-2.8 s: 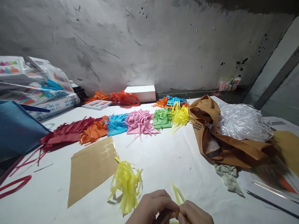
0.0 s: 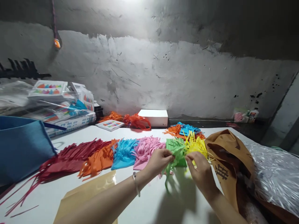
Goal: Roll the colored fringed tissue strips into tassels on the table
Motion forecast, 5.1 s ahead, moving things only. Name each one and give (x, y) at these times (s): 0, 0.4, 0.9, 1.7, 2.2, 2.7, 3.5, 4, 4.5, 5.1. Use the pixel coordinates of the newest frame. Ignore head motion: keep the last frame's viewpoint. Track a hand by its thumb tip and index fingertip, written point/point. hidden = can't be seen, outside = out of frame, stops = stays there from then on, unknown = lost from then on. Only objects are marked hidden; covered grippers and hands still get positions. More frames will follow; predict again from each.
green fringed tissue strip: (176, 159) outside outside outside outside outside outside hidden hidden outside
pale green fringed tissue strip: hidden hidden hidden hidden hidden hidden outside (159, 137) (176, 153) (174, 161)
left hand: (174, 157)/(174, 162) (187, 208)/(175, 212) outside outside outside outside outside (155, 124)/(155, 123) (196, 187)/(195, 159) outside
right hand: (186, 158)/(184, 159) (182, 203)/(177, 205) outside outside outside outside (237, 212)/(238, 223) unknown

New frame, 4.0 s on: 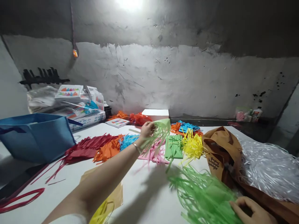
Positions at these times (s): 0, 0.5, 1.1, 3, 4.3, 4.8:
pale green fringed tissue strip: (158, 132) (170, 145) (169, 151) stops
left hand: (153, 120)/(154, 119) (183, 169)/(185, 148) (160, 213)/(172, 196) outside outside outside

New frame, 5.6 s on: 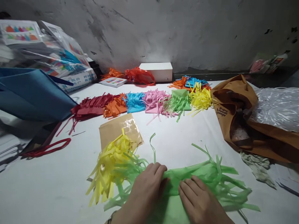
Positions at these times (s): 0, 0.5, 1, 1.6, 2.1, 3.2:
left hand: (166, 178)/(167, 178) (162, 189)/(166, 196) (157, 179)/(161, 186) (168, 186)/(165, 199) (165, 181)/(165, 189) (166, 180)/(167, 188)
right hand: (188, 196)/(176, 191) (189, 189)/(184, 194) (184, 182)/(178, 181) (190, 193)/(182, 195) (187, 187)/(181, 187) (189, 178)/(188, 185)

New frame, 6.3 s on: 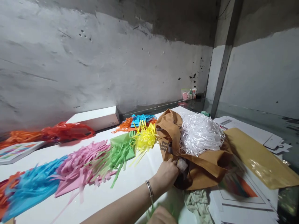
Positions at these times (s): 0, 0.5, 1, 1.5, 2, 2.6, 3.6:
green fringed tissue strip: (161, 208) (163, 217) outside outside outside outside outside
left hand: (184, 174)/(178, 178) (171, 175)/(170, 172) outside unknown
right hand: (149, 158)/(152, 157) (136, 221)/(139, 210) outside outside outside outside outside

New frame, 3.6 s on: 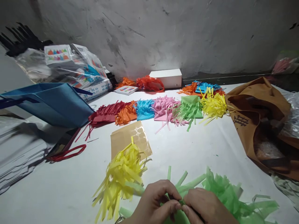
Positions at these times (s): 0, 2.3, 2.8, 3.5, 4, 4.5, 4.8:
green fringed tissue strip: (182, 200) (124, 165) stops
green fringed tissue strip: hidden (196, 215) outside outside outside outside outside
right hand: (184, 203)/(186, 213) outside (205, 221)/(200, 203) outside unknown

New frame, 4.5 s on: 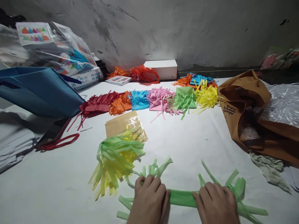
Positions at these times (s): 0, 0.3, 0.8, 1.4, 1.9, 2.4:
green fringed tissue strip: (181, 198) (178, 197) (178, 203) (176, 201) (177, 203) (186, 205)
left hand: (164, 187)/(165, 198) (165, 186)/(165, 196) (168, 197)/(167, 206) (164, 190)/(168, 197) (173, 196)/(172, 206) (174, 195)/(174, 201)
right hand: (199, 190)/(201, 200) (192, 199)/(185, 202) (196, 203)/(189, 211) (192, 200)/(184, 202) (191, 203)/(183, 208) (200, 199)/(197, 207)

